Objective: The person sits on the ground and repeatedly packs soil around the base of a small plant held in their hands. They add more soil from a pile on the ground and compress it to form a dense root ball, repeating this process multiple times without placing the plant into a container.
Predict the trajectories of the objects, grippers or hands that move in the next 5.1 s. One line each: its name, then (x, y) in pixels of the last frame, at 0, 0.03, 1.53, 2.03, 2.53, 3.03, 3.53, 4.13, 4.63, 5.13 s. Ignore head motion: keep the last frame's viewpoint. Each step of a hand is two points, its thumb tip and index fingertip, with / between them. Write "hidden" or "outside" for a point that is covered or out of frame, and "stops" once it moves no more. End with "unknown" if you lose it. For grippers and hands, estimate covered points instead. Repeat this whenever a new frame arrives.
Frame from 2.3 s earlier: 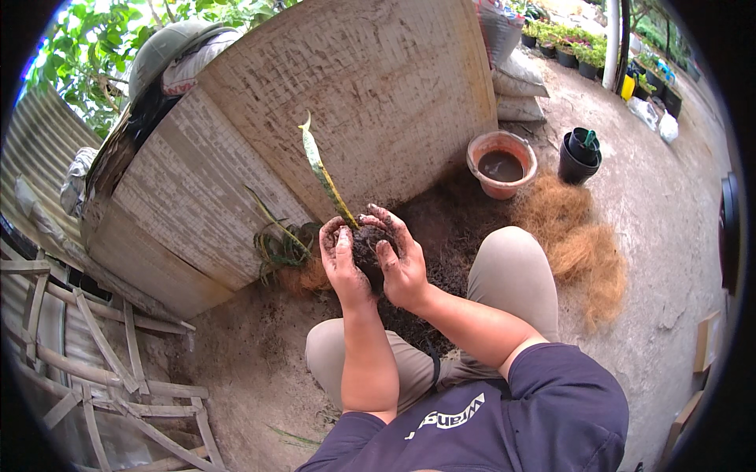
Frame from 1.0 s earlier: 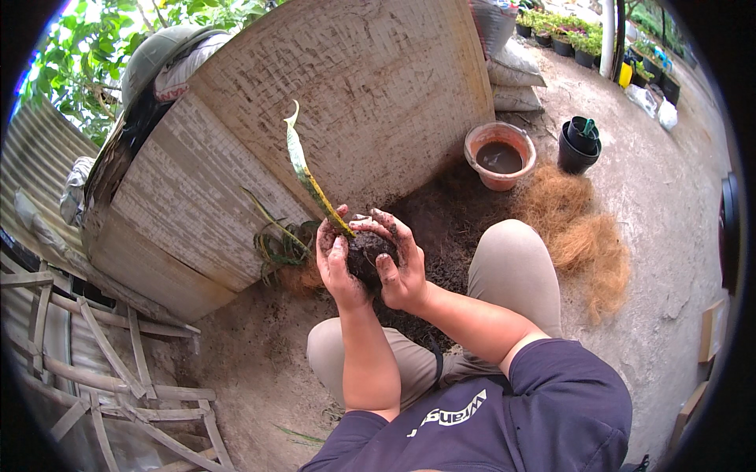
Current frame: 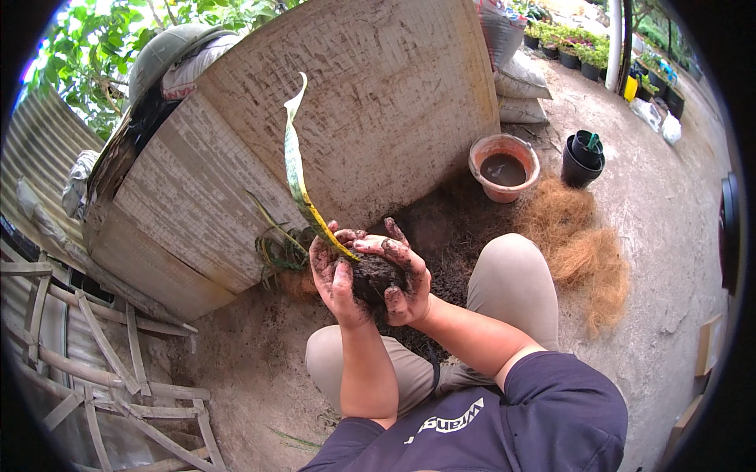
snake plant with soil root ball: (373, 274) (374, 273) (375, 249) (384, 234) (389, 243) (389, 246) (381, 240) (384, 245) (384, 249) (389, 250)
left hand: (343, 264)/(330, 225) (343, 264)/(329, 226) (331, 239)/(347, 206) (349, 244)/(359, 210) (348, 262)/(372, 221) (345, 269)/(373, 226) (341, 255)/(359, 211) (351, 259)/(373, 221) (354, 267)/(373, 226) (363, 267)/(371, 218)
right hand: (386, 288)/(386, 245) (385, 288)/(386, 244) (397, 236)/(383, 227) (407, 210)/(383, 210) (414, 214)/(389, 216) (420, 214)/(391, 219) (413, 207)/(379, 209) (414, 214)/(380, 211) (417, 223)/(381, 218) (419, 223)/(386, 217)

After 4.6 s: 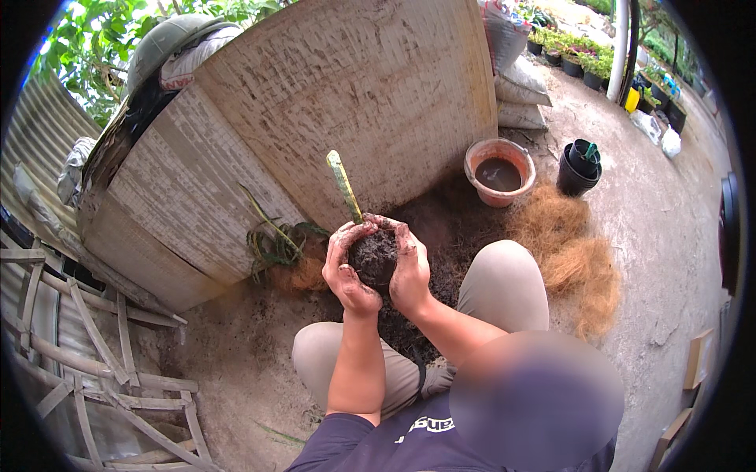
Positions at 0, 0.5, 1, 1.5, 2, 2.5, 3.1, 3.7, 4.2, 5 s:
snake plant with soil root ball: (372, 251) (377, 253) (378, 254) (365, 253) (367, 252) (363, 255) (366, 257) (362, 246) (363, 246) (353, 252)
left hand: (341, 269)/(362, 227) (350, 270)/(361, 220) (360, 262)/(368, 234) (342, 260)/(312, 213) (334, 255)/(314, 214) (310, 267)/(347, 232) (313, 266)/(352, 235) (315, 237)/(341, 220) (335, 234)/(354, 219) (317, 237)/(342, 221)
right hand: (407, 227)/(371, 220) (409, 228)/(376, 219) (401, 227)/(372, 220) (397, 227)/(366, 219) (392, 225)/(369, 216) (392, 226)/(365, 224) (396, 226)/(368, 229) (386, 218)/(363, 221) (382, 225)/(365, 220) (389, 240)/(358, 224)

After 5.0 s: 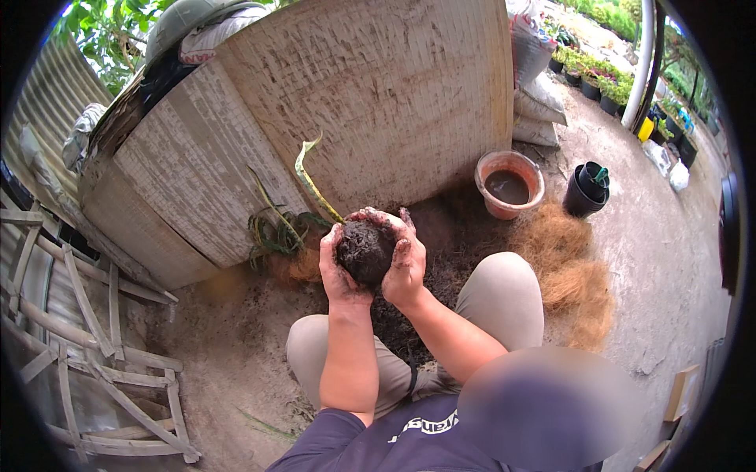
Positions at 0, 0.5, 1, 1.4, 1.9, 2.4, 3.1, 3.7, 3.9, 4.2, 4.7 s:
snake plant with soil root ball: (363, 248) (379, 266) (359, 255) (363, 253) (369, 255) (365, 253) (366, 254) (362, 252) (359, 250) (352, 247) (353, 248)
left hand: (327, 228)/(354, 216) (344, 255)/(367, 226) (308, 235)/(350, 217) (334, 233)/(360, 224) (337, 235)/(367, 225) (334, 229)/(362, 220) (331, 231)/(356, 224) (328, 231)/(350, 222) (321, 232)/(344, 222) (315, 234)/(336, 222) (319, 235)/(333, 223)
right hand: (402, 240)/(371, 220) (415, 271)/(388, 241) (400, 269)/(372, 232) (383, 279)/(366, 245) (396, 283)/(371, 247) (392, 278)/(368, 239) (392, 270)/(376, 233) (389, 259)/(372, 236) (381, 240)/(379, 225) (376, 245)/(378, 232) (378, 249)/(379, 233)

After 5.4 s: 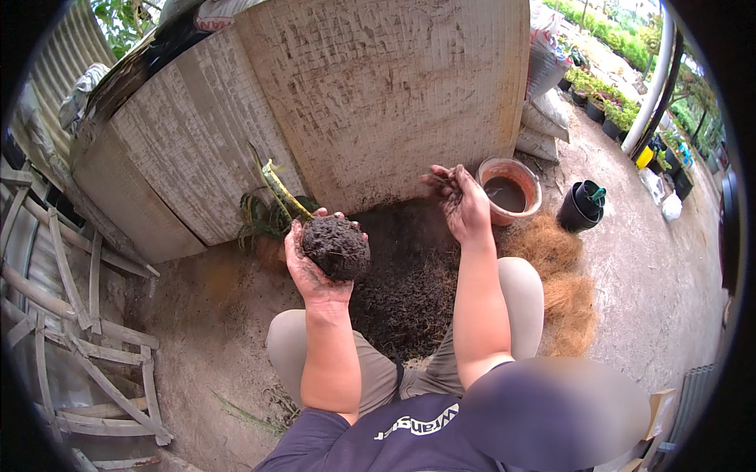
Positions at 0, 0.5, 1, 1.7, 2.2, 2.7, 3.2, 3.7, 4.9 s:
snake plant with soil root ball: (333, 244) (301, 266) (297, 277) (312, 271) (331, 264) (333, 254) (352, 241) (368, 237) (378, 233)
handful of dark soil: hidden hidden hidden hidden hidden (390, 245) (401, 226) (393, 225) hidden
left hand: (294, 226)/(321, 210) (267, 246)/(289, 231) (265, 266)/(288, 251) (282, 261)/(296, 246) (296, 252)/(319, 235) (294, 241)/(324, 228) (311, 223)/(331, 215) (330, 220)/(353, 214) (339, 223)/(359, 214)
right hand: (458, 174)/(441, 176) (417, 214)/(424, 215) (428, 255)/(436, 259) (378, 287)/(388, 274) (392, 286)/(390, 280) (394, 226)/(385, 233) (408, 201)/(398, 207) (399, 209)/(384, 206) (408, 205)/(375, 202)

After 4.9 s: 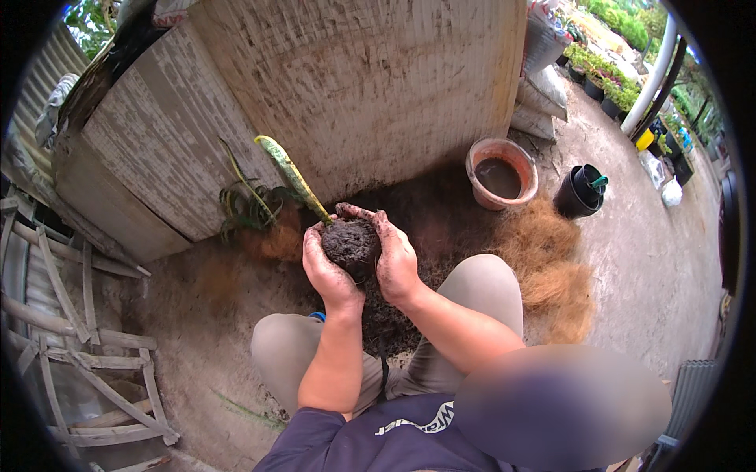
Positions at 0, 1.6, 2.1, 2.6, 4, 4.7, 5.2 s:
snake plant with soil root ball: (350, 244) (347, 249) (331, 253) (322, 248) (325, 248) stops
left hand: (308, 234)/(329, 221) (309, 240)/(333, 229) (299, 242)/(323, 225) (288, 245)/(309, 222) stops
right hand: (381, 213)/(344, 209) (370, 228)/(345, 219) (346, 233)/(343, 210) (333, 249)/(336, 229) (354, 230)/(357, 220) (355, 241)/(354, 226) (360, 239)/(356, 226)

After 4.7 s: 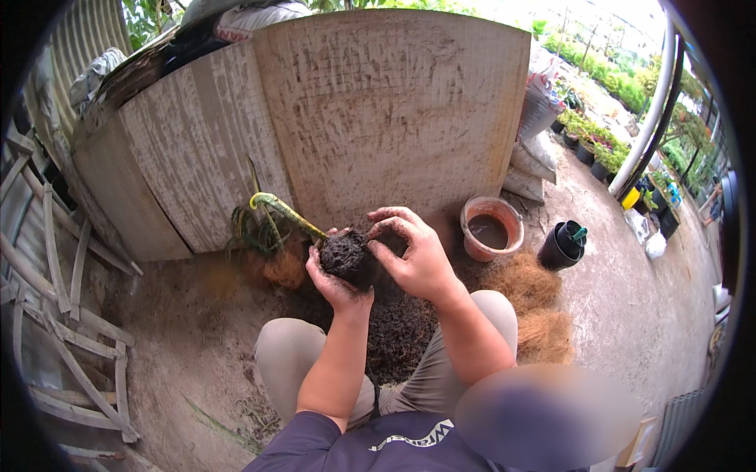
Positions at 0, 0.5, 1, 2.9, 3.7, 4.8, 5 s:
snake plant with soil root ball: (346, 255) (347, 255) (350, 256) (356, 256) (360, 258) (367, 257) (369, 253)
left hand: (310, 249)/(333, 232) (312, 250)/(333, 232) (311, 250)/(333, 232) (315, 249)/(340, 228) (336, 243)/(361, 227) (341, 237)/(368, 230) (348, 229)/(378, 222)
right hand: (377, 246)/(378, 234) (379, 247)/(378, 236) (395, 232)/(394, 215) (420, 212)/(425, 209) (375, 245)/(365, 230) (387, 245)/(379, 224) (389, 243)/(383, 221)

